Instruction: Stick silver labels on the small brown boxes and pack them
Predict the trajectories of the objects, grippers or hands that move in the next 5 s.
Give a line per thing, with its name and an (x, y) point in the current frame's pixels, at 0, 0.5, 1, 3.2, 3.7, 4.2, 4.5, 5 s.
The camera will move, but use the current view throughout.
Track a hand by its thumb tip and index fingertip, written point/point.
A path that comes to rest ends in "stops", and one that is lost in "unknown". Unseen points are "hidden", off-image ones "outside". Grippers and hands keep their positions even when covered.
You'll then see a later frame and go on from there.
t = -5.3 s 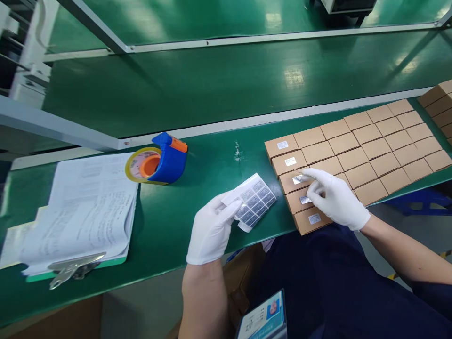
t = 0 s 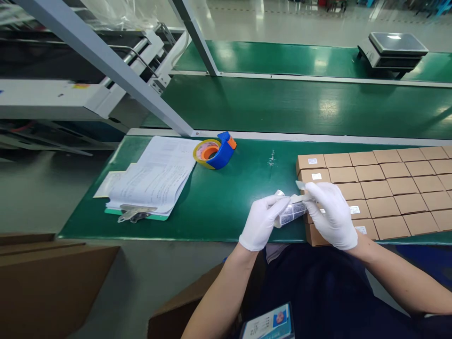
sheet of silver labels: (292, 210) (287, 212) (283, 198) hidden (268, 194) (273, 190) (281, 195) (282, 208)
small silver label: hidden hidden (357, 188) (348, 191) stops
small silver label: (301, 186) hidden hidden (353, 155) (335, 158) stops
left hand: (289, 197)/(294, 204) (302, 211)/(302, 207) (279, 191)/(272, 188) unknown
right hand: (309, 198)/(302, 180) (298, 208)/(299, 192) (365, 181)/(369, 161) (355, 158)/(354, 158) (338, 155)/(339, 160) (339, 158)/(347, 158) (331, 171)/(330, 171) (290, 201)/(287, 197)

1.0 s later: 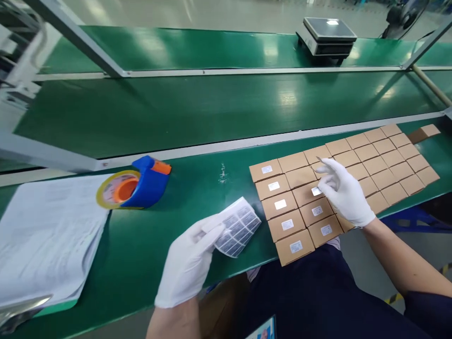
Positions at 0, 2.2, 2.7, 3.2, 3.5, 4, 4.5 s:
sheet of silver labels: (237, 228) hidden (224, 221) (225, 217) (232, 225) (230, 248) (224, 259)
small silver label: hidden (308, 155) (291, 161) stops
right hand: (321, 183)/(321, 160) (310, 158)/(309, 157) (293, 158)/(295, 163) (295, 159)/(304, 158) (283, 182)/(284, 182) (237, 237)/(236, 230) (232, 251)/(236, 248)

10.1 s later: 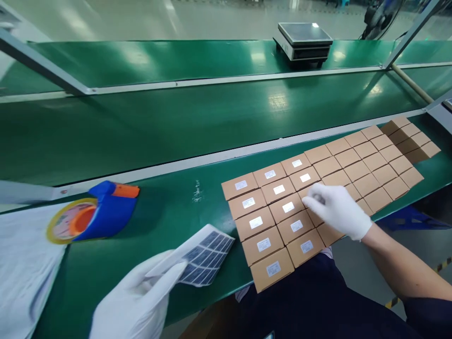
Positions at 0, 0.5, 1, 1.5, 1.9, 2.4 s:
sheet of silver labels: (204, 257) (179, 291) (168, 310) (177, 297) (175, 302) (162, 318)
small silver label: hidden hidden hidden hidden (169, 273) (131, 276)
left hand: (190, 264)/(174, 258) (157, 304)/(163, 268) (158, 313)/(167, 299) (158, 298)/(171, 288) (163, 289)/(183, 277) (169, 295)/(189, 276)
right hand: (306, 198)/(311, 205) (186, 286)/(183, 267) (175, 300)/(186, 291) (196, 270)/(195, 263) (197, 276)/(162, 282) (180, 291)/(120, 295)

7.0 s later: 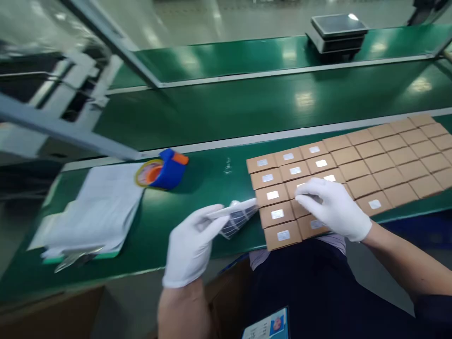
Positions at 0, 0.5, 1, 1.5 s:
sheet of silver labels: (237, 216) (209, 229) (213, 233) (223, 223)
left hand: (227, 217)/(218, 208) (199, 231)/(196, 213) (206, 229)/(211, 226) (214, 217)/(221, 217)
right hand: (299, 198)/(297, 203) (209, 228)/(208, 221) (219, 221)/(231, 221) (241, 203)/(236, 203)

